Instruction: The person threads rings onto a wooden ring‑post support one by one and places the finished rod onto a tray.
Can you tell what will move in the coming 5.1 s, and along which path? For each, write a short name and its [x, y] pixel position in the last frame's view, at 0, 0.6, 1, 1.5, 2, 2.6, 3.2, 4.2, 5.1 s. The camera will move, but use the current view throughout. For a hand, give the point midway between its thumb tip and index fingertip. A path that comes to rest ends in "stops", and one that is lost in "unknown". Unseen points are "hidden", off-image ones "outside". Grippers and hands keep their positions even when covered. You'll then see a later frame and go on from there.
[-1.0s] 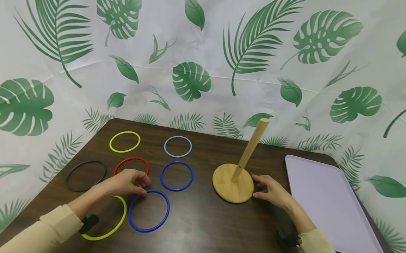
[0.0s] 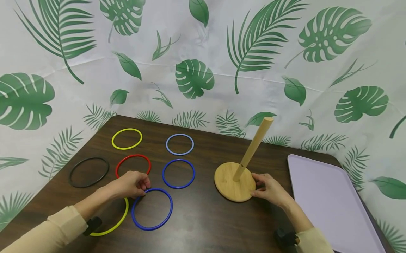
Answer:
dark blue ring: [152, 209] [155, 208] [169, 187] [196, 149] [248, 130] [258, 138] [235, 165] [238, 179] [238, 180]
left hand: [148, 193] [151, 191] [160, 174] [182, 143] [228, 123] [240, 132] [223, 158] [228, 168] [220, 163]

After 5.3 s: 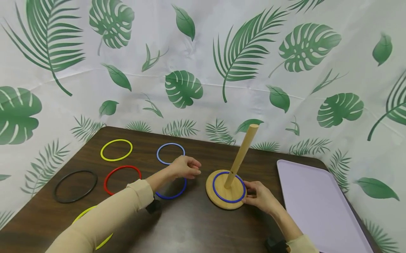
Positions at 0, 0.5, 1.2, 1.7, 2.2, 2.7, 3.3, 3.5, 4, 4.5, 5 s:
dark blue ring: [170, 183] [170, 183] [170, 183] [170, 183] [170, 185] [175, 181] [196, 155] [201, 149] [225, 139] [248, 135] [241, 156]
left hand: [202, 170] [179, 165] [166, 171] [164, 173] [163, 174] [167, 170] [184, 148] [187, 142] [208, 132] [228, 129] [225, 149]

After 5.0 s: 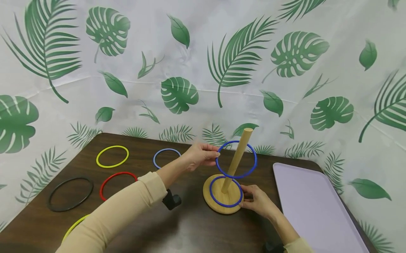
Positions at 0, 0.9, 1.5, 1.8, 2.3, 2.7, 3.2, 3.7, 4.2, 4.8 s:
dark blue ring: [237, 160] [226, 188] stops
left hand: [222, 153] [215, 179] [216, 180] [216, 180] [216, 181] [208, 173] [185, 160] [171, 153] [162, 152] [158, 156]

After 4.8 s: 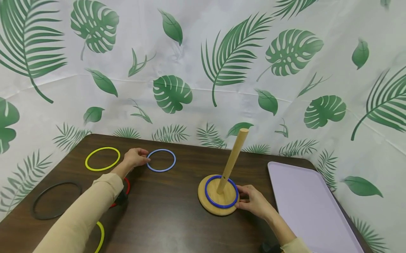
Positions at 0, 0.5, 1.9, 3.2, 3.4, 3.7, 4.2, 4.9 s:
light blue ring: [161, 160] [161, 160] [164, 161] [214, 143] [222, 142] [235, 145] [233, 167] [221, 187]
left hand: [151, 157] [150, 159] [153, 159] [201, 136] [209, 135] [220, 136] [219, 158] [210, 177]

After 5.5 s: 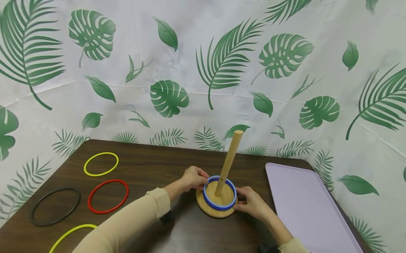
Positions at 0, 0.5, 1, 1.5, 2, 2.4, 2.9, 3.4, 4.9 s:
left hand: [210, 181] [210, 183] [209, 181] [195, 179] [168, 193] [142, 204] [111, 210] [94, 214] [86, 225]

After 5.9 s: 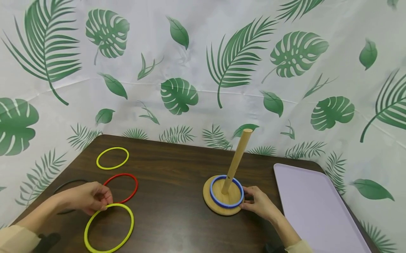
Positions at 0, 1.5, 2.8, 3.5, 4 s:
yellow ring: [109, 228] [214, 152] [231, 170] [228, 190] [228, 190]
left hand: [110, 207] [198, 142] [217, 163] [217, 180] [217, 180]

